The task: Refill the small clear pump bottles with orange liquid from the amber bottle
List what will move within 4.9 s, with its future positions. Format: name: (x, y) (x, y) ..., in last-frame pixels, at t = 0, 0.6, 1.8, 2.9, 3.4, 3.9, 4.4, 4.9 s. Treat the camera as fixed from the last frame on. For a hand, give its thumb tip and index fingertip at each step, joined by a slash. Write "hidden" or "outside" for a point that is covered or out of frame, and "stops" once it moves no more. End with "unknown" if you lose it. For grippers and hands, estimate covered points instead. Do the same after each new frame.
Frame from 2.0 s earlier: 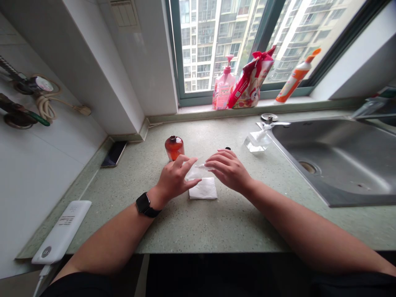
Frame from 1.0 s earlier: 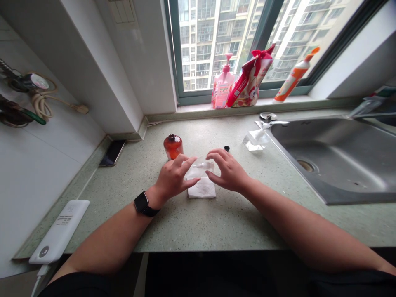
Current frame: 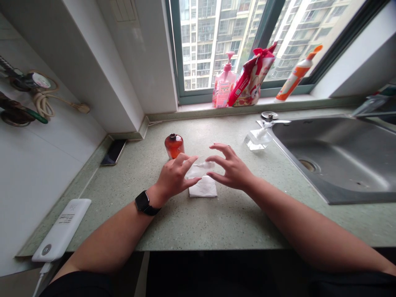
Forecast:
small clear pump bottle: (198, 170) (198, 169) (199, 170) (135, 143) (136, 145) stops
left hand: (200, 177)/(196, 157) (200, 177)/(196, 157) (204, 180)/(196, 159) (140, 145)/(126, 144) (142, 147)/(127, 146) (153, 145)/(143, 141) (188, 174)/(175, 179) (192, 176)/(179, 180)
right hand: (207, 173)/(206, 163) (207, 177)/(204, 162) (209, 171)/(206, 165) (219, 157)/(216, 144) (218, 159)/(215, 146) (219, 155)/(216, 149) (264, 127)/(278, 121) (251, 138)/(265, 129)

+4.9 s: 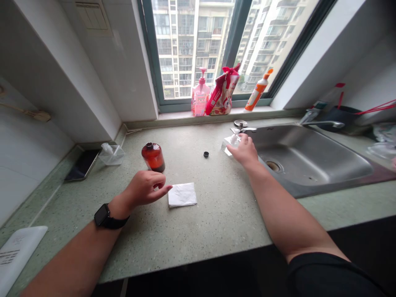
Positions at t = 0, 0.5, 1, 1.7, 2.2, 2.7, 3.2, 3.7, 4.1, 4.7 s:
small clear pump bottle: (231, 145) (200, 154) (181, 179) (176, 182) (176, 182) (177, 179) (176, 175) (176, 182) (178, 177) (177, 183)
white pump head with tube: (236, 134) (204, 142) (183, 169) (188, 175) (188, 175) (186, 169) (181, 164) (189, 175) (185, 165) (192, 168)
left hand: (170, 185)/(157, 191) (174, 186)/(170, 174) (182, 195)/(176, 170) (185, 194)/(176, 171) (184, 195)/(177, 173) (183, 191)/(173, 170) (180, 187)/(169, 168) (183, 193)/(175, 172) (182, 190)/(172, 170) (186, 196)/(177, 174)
right hand: (226, 144)/(237, 136) (201, 162)/(206, 146) (185, 191)/(182, 169) (178, 184)/(182, 175) (182, 186)/(179, 176) (185, 182)/(185, 157) (198, 158)/(199, 151) (179, 184)/(179, 170) (189, 171)/(187, 166) (183, 179)/(184, 172)

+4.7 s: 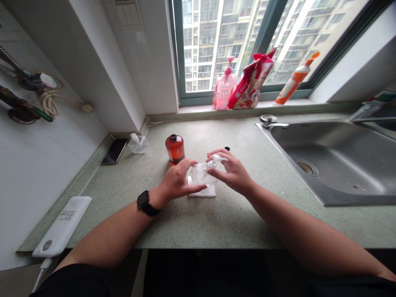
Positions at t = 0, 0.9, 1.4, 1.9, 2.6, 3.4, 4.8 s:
small clear pump bottle: (199, 174) (194, 168) (193, 168) (193, 167) (195, 168) (195, 166) (212, 152)
white pump head with tube: (216, 161) (226, 158) (225, 154) (225, 156) (249, 147) (245, 149) (239, 151)
left hand: (206, 187)/(199, 166) (200, 179)/(191, 160) (200, 178)/(191, 160) (200, 177)/(190, 160) (199, 177)/(191, 161) (200, 177)/(190, 160) (181, 156)/(172, 142)
right hand: (206, 171)/(206, 164) (222, 163)/(223, 156) (222, 160)/(223, 154) (224, 160)/(221, 155) (245, 151)/(244, 147) (237, 150)/(236, 143) (212, 162)/(213, 147)

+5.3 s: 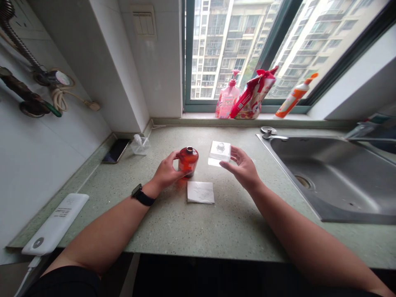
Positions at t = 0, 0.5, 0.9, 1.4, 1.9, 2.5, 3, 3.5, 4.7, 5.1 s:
amber bottle: (187, 161) (192, 163) stops
left hand: (192, 171)/(186, 154) (197, 175)/(191, 155) (193, 175)/(190, 154) (194, 176)/(191, 154) stops

